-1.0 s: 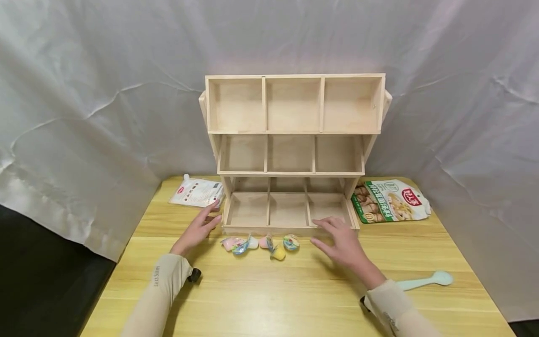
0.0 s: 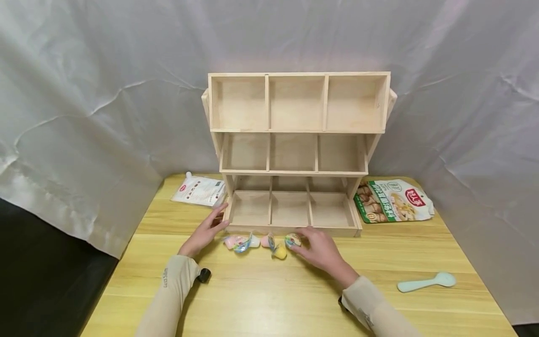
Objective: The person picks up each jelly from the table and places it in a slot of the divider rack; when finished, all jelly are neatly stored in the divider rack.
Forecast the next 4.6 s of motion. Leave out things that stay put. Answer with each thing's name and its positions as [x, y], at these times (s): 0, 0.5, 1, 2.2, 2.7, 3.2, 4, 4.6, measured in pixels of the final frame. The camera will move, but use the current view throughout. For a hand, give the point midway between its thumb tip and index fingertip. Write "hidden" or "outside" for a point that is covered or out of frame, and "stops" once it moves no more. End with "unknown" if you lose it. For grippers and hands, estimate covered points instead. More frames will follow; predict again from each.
yellow jelly cup: [292, 242] [292, 242] [292, 242] [293, 243] [296, 235] [293, 231] [257, 204] [243, 201]
right hand: [293, 239] [292, 241] [292, 242] [293, 243] [297, 237] [293, 230] [257, 204] [244, 201]

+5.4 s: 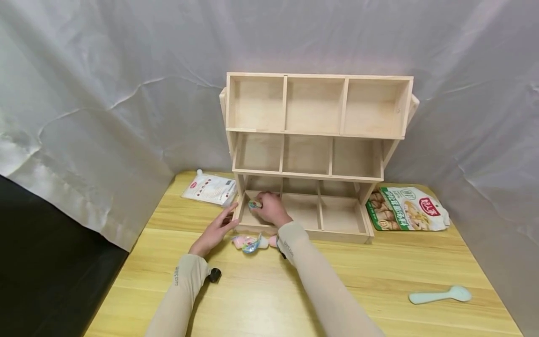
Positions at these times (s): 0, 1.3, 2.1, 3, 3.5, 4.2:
right hand: [255, 205] [272, 217] [285, 242] [283, 247] [283, 249] [289, 252]

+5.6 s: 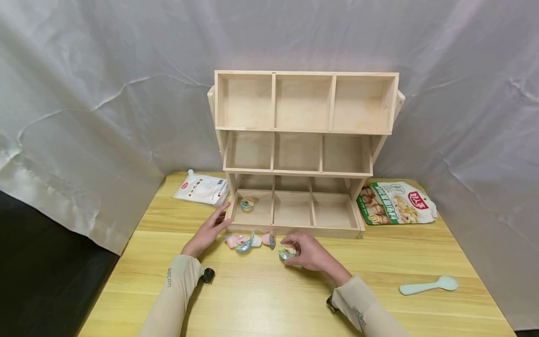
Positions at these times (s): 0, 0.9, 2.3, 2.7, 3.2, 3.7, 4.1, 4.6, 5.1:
yellow jelly cup: [287, 253] [284, 241] [270, 208] [266, 207] [263, 206] [260, 208] [258, 210] stops
right hand: [284, 254] [282, 241] [266, 210] [264, 207] [260, 207] [256, 210] stops

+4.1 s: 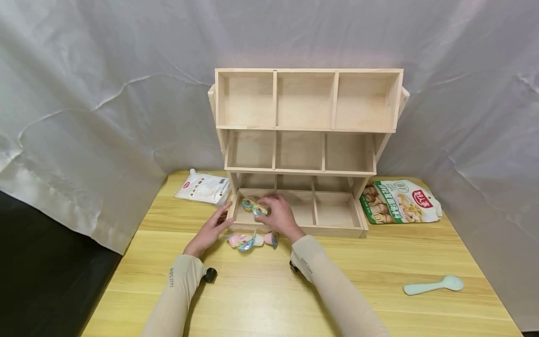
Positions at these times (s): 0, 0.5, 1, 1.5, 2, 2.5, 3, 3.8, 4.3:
right hand: [257, 210] [257, 211] [257, 212] [257, 212] [258, 212] [259, 211] [267, 221] [267, 240] [266, 246]

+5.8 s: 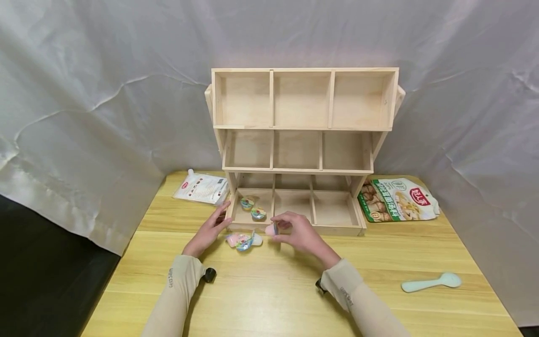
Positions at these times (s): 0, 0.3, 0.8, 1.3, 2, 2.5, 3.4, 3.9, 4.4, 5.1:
pink jelly cup: [272, 228] [274, 225] [281, 207] stops
right hand: [273, 230] [275, 225] [283, 206] [283, 198] stops

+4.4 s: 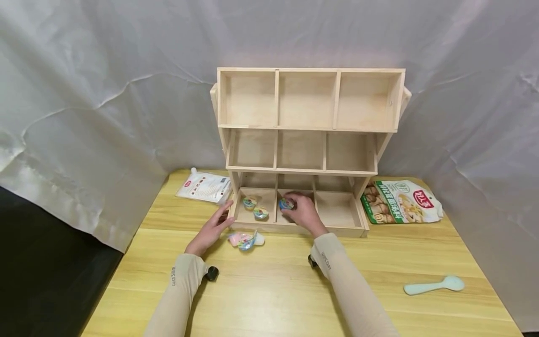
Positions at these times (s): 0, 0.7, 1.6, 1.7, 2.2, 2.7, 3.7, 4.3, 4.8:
white jelly cup: [259, 240] [259, 240] [259, 240] [259, 240] [258, 238] [259, 240] [264, 237] [272, 223] [281, 214]
right hand: [284, 203] [284, 202] [256, 231] [255, 233] [254, 236] [254, 241] [260, 237] [271, 224] [279, 214]

